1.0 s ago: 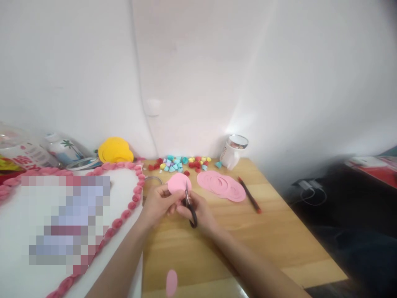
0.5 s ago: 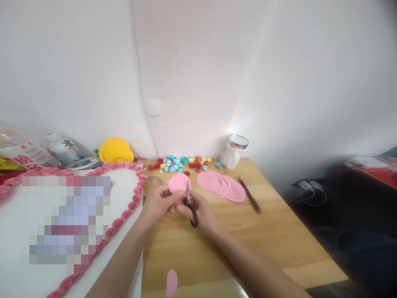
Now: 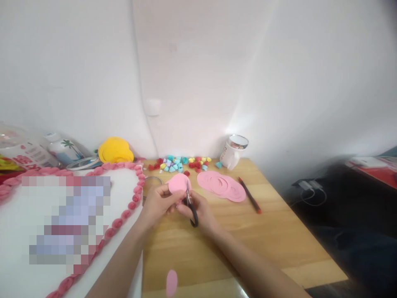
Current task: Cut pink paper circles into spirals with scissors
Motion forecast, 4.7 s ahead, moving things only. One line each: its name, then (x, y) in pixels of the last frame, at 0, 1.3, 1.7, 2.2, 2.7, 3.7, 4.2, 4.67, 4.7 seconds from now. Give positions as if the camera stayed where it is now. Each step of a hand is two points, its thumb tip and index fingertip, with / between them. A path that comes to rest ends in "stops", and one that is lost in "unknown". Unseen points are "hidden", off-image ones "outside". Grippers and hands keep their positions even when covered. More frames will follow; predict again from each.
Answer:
left hand: (185, 193)/(180, 200) (181, 191)/(174, 199) (180, 186)/(174, 196) (184, 192)/(181, 200) (183, 191)/(180, 198) (181, 189)/(174, 199) (185, 192)/(180, 196) stops

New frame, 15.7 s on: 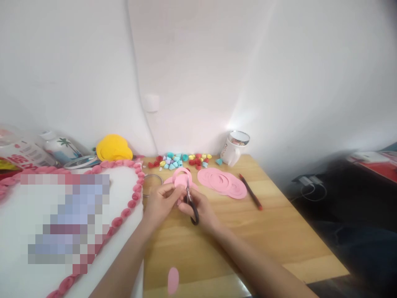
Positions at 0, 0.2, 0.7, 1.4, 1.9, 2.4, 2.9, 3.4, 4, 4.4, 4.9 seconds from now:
black-handled scissors: (190, 202) (190, 202) (190, 201) (189, 202) (189, 202) (190, 203) (189, 204) (190, 202) (204, 188) (219, 181) (250, 156)
pink paper circle: (181, 179) (181, 179) (183, 179) (181, 178) (181, 180) (181, 180) (180, 180) (182, 180) (189, 211) (197, 196) (235, 157)
small pink paper disc: hidden hidden hidden hidden hidden hidden hidden hidden (172, 183) (184, 214) (182, 213)
left hand: (183, 187)/(181, 201) (182, 186)/(180, 200) (181, 185)/(176, 201) (181, 185)/(178, 200) (182, 188)/(179, 202) (180, 185)/(178, 197) (179, 186)/(176, 199) (180, 187)/(177, 199) (173, 182)/(172, 191) (183, 222)/(176, 222) (182, 219)/(178, 221)
right hand: (178, 205)/(183, 204) (178, 205)/(182, 203) (179, 204)/(182, 205) (177, 206)/(183, 208) (177, 207)/(182, 201) (178, 206)/(181, 203) (177, 209)/(180, 200) (177, 204)/(182, 202) (194, 185)/(196, 188) (208, 176)/(209, 176) (233, 156)/(232, 159)

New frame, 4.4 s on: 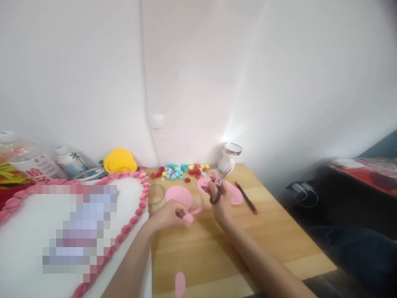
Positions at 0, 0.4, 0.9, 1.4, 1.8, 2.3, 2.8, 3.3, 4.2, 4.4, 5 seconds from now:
black-handled scissors: (218, 187) (242, 163) (226, 188) (209, 190) (213, 183) (208, 186) (206, 191) (195, 206) (195, 204) stops
pink paper circle: (202, 197) (229, 164) (211, 189) (212, 190) (214, 180) stops
pink paper circle: (179, 196) (179, 196) (179, 196) (179, 196) (183, 194) (188, 186) (188, 182) (177, 178) (179, 181) stops
left hand: (187, 226)/(182, 226) (187, 224)/(183, 227) (182, 205)/(183, 192) (182, 205)/(183, 204) (179, 197)/(182, 202) (173, 186)/(172, 186) (185, 193)/(184, 202) (181, 190)/(179, 201) (184, 192)/(181, 203) (183, 192)/(181, 202) (187, 194)/(185, 198)
right hand: (209, 182)/(209, 183) (228, 164)/(228, 167) (220, 185)/(224, 182) (199, 193)/(200, 188) (204, 182)/(205, 182) (199, 186)/(199, 184) (193, 193)/(196, 190) (186, 219)/(186, 206) (186, 211)/(188, 206) (184, 211)/(189, 208) (185, 208)/(191, 200)

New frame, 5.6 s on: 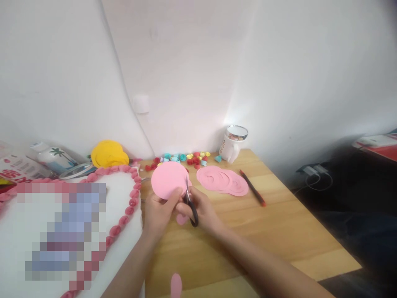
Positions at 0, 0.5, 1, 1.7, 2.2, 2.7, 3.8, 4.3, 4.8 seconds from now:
left hand: (180, 191)/(179, 196) (179, 192)/(179, 196) (180, 191)/(179, 199) (180, 191)/(175, 204) (178, 190)/(173, 204) (175, 188)/(174, 195) (180, 190)/(178, 200) (179, 190)/(176, 200) (179, 191)/(175, 203)

